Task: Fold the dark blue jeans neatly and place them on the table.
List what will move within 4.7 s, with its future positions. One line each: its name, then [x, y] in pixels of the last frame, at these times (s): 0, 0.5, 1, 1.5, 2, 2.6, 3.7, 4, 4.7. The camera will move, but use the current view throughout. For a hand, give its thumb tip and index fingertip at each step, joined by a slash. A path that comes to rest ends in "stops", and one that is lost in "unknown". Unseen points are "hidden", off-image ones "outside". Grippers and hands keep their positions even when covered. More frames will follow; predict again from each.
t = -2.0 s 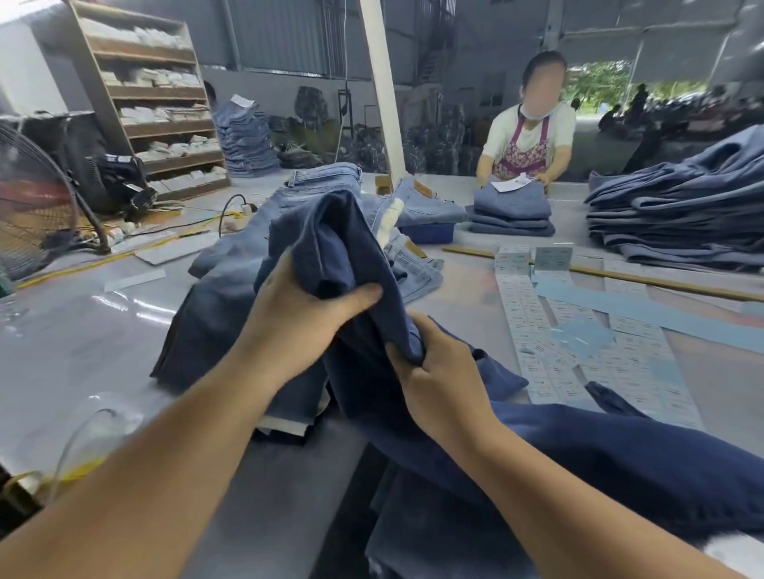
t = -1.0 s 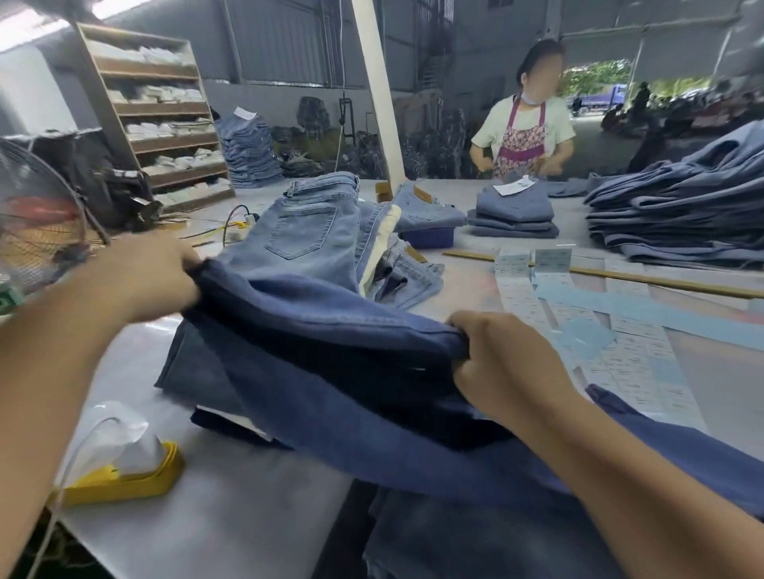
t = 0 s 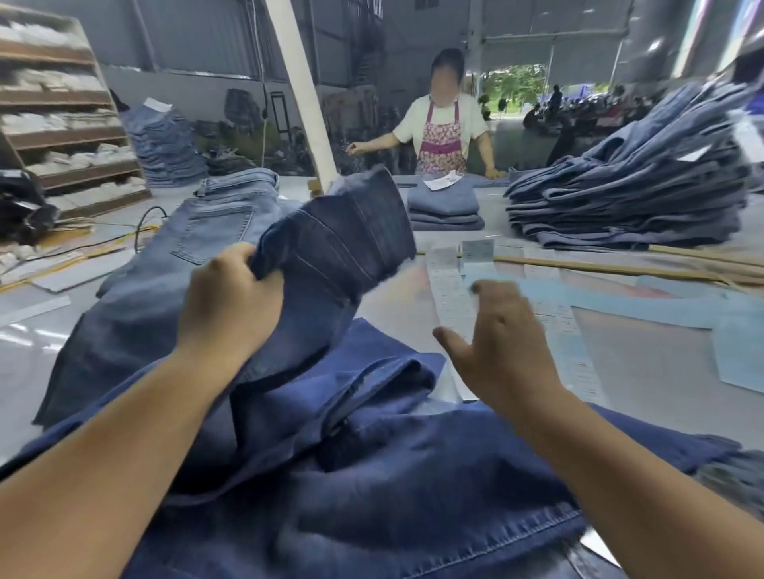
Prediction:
dark blue jeans: [346, 436] [350, 431] [400, 406] [460, 440] [463, 359] [465, 446] [394, 484] [424, 495] [390, 446]
left hand: [273, 265]/[267, 276] [272, 300]/[261, 323] [314, 264]/[304, 280] [401, 317]/[392, 315] [377, 291]/[364, 292] [475, 349]/[454, 334] [425, 405]/[372, 370] [378, 414]/[376, 397] [331, 376]/[332, 354]
right hand: [440, 330]/[470, 297] [427, 368]/[423, 362] [492, 276]/[493, 287] [527, 392]/[537, 335] outside [748, 402]/[699, 403] [496, 461]/[510, 445] [533, 373]/[512, 370] [519, 411]/[555, 418]

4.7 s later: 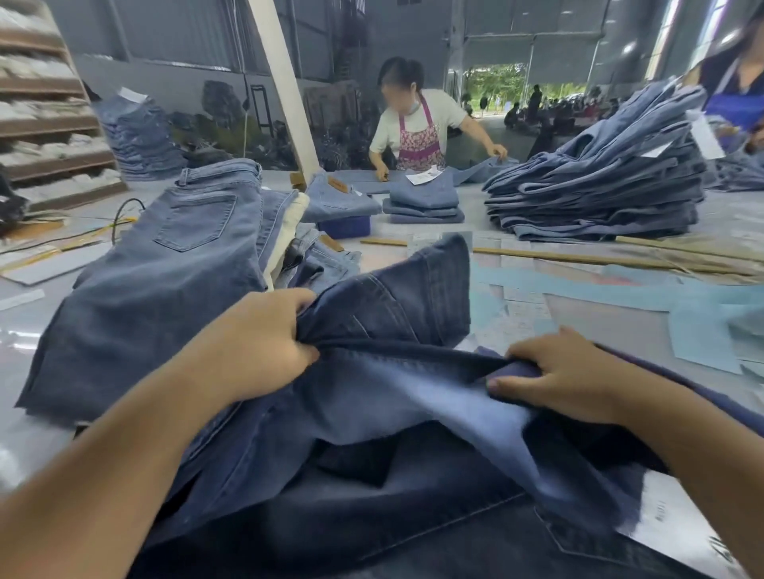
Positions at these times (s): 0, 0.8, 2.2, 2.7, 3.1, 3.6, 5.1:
dark blue jeans: [370, 412] [348, 421] [341, 439] [418, 451] [428, 494] [459, 459] [363, 490]
left hand: [315, 349]/[316, 328] [296, 339]/[283, 317] [312, 350]/[296, 347] [401, 410]/[388, 387] [497, 433]/[450, 436] [491, 409]/[485, 377] [303, 445]/[272, 423]
right hand: [488, 377]/[521, 385] [476, 364]/[494, 353] [589, 454]/[573, 455] [517, 390]/[521, 400] [547, 363]/[546, 391] [586, 437]/[589, 438] [316, 454]/[305, 411]

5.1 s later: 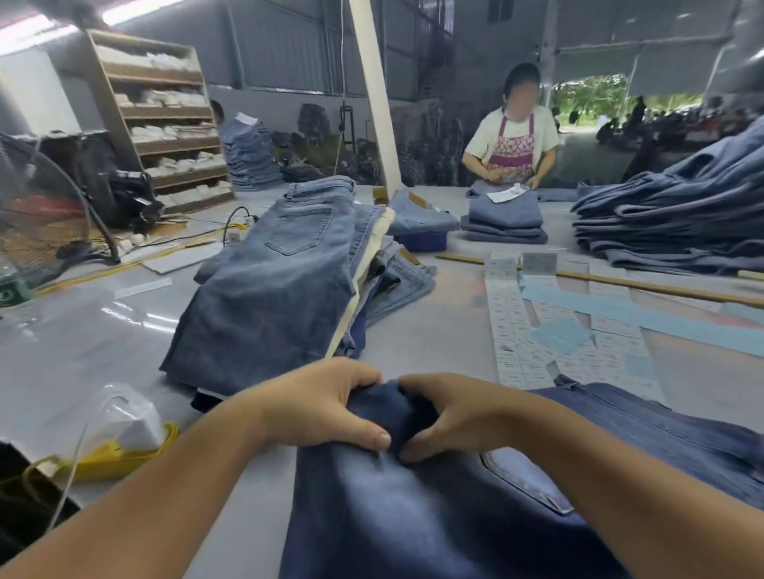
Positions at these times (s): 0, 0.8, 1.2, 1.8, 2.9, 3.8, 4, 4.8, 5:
dark blue jeans: [442, 495] [340, 359] [292, 238] [292, 227] [343, 349] [347, 354] [344, 352] [338, 274] [303, 236]
left hand: [390, 441]/[364, 416] [326, 362]/[342, 332] [310, 301]/[344, 249] [291, 219]/[282, 193] [397, 324]/[396, 301] [411, 370]/[413, 357] [407, 371]/[421, 359] [343, 268]/[356, 250] [293, 210]/[290, 193]
right hand: [399, 452]/[389, 411] [385, 295]/[382, 282] [368, 284]/[334, 276] [316, 226]/[329, 201] [472, 409]/[475, 377] [465, 405]/[481, 374] [500, 330]/[504, 347] [464, 246]/[444, 281] [420, 195]/[404, 191]

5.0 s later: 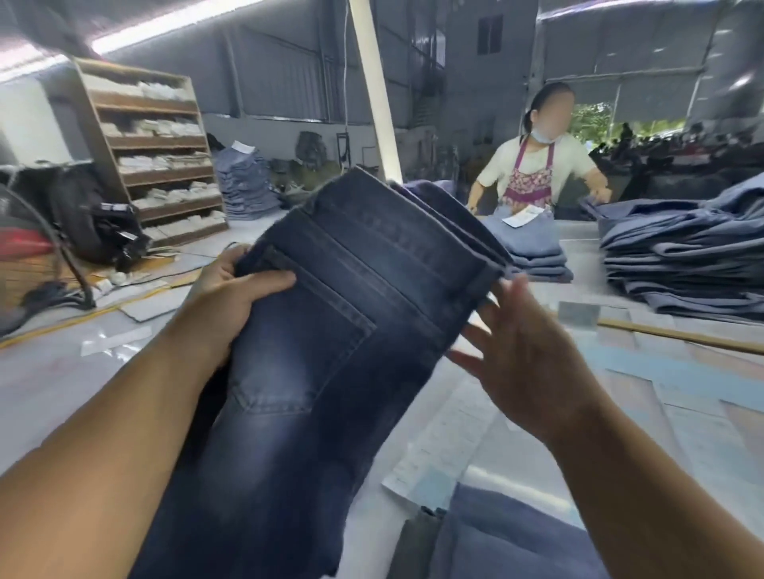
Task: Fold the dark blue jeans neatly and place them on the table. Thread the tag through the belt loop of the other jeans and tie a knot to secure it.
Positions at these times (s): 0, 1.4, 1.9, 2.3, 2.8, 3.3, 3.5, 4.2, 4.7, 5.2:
dark blue jeans: [316, 370] [282, 365] [317, 411] [317, 411] hidden hidden hidden hidden hidden hidden
left hand: [295, 281]/[291, 257] [312, 314]/[280, 283] [328, 339]/[313, 317] outside unknown
right hand: [487, 274]/[450, 258] [307, 335]/[338, 290] [337, 405]/[350, 376] outside unknown

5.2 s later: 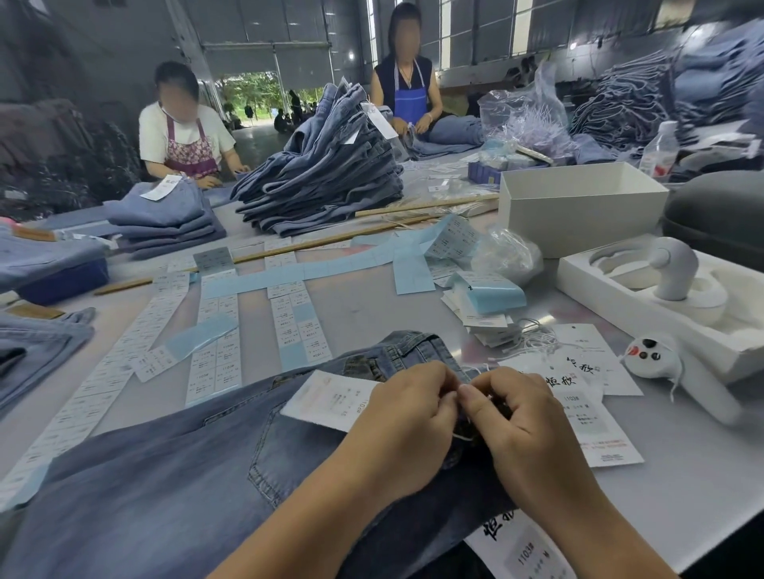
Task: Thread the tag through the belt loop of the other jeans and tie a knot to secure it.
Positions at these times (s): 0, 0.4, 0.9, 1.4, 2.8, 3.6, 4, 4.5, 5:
white hang tag with string: [331, 401] [330, 398] [328, 400] [327, 412] [311, 436] [285, 443] [380, 462] [437, 381] [517, 422]
left hand: [459, 386]/[465, 400] [459, 393]/[461, 395] [453, 397]/[462, 403] [464, 398]/[466, 407] [448, 414]/[450, 400] [396, 404]/[399, 423] [404, 334]/[408, 348] [428, 294]/[438, 307] [472, 312]/[466, 314]
right hand: [460, 388]/[460, 409] [458, 390]/[461, 412] [465, 388]/[465, 406] [465, 388]/[461, 409] [475, 385]/[475, 402] [476, 397]/[468, 403] [415, 414]/[408, 384] [416, 409]/[413, 336] [500, 377]/[484, 371]

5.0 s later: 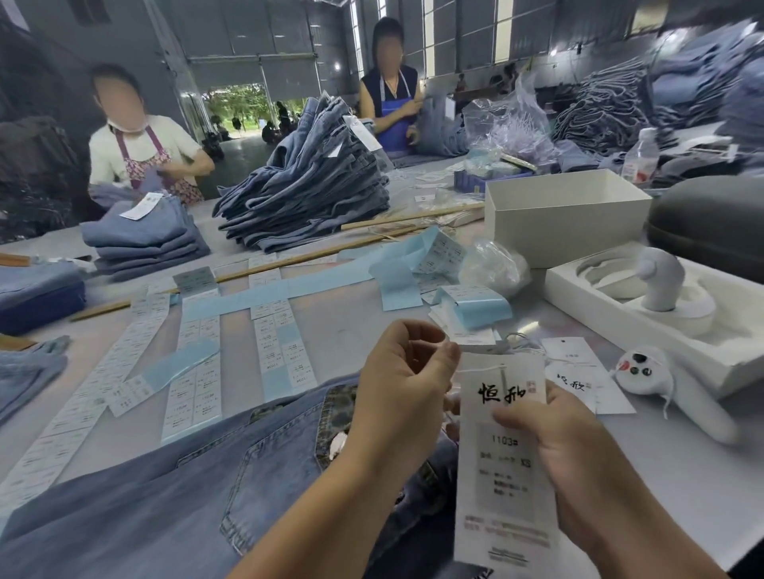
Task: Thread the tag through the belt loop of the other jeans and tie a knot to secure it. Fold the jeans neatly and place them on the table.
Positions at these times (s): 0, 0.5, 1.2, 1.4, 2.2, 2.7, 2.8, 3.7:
faded blue jeans with dark pocket flap: [239, 501] [239, 501] [239, 501] [239, 501] [239, 501] [239, 501] [239, 501] [296, 470]
white hang tag with string: [505, 460] [589, 453] [578, 437] [565, 454] stops
left hand: [454, 342]/[447, 345] [489, 326]/[486, 328] [518, 337]/[524, 327] [514, 326]/[531, 314] [504, 347]/[524, 344] [464, 327]/[486, 330] [454, 319]/[477, 321] [404, 411]/[386, 373]
right hand: [486, 412]/[469, 405] [581, 422]/[564, 408] [573, 401]/[580, 360] [566, 414]/[559, 387] [539, 400]/[521, 395] [534, 376]/[513, 368] [535, 364]/[510, 352] [422, 369]/[420, 377]

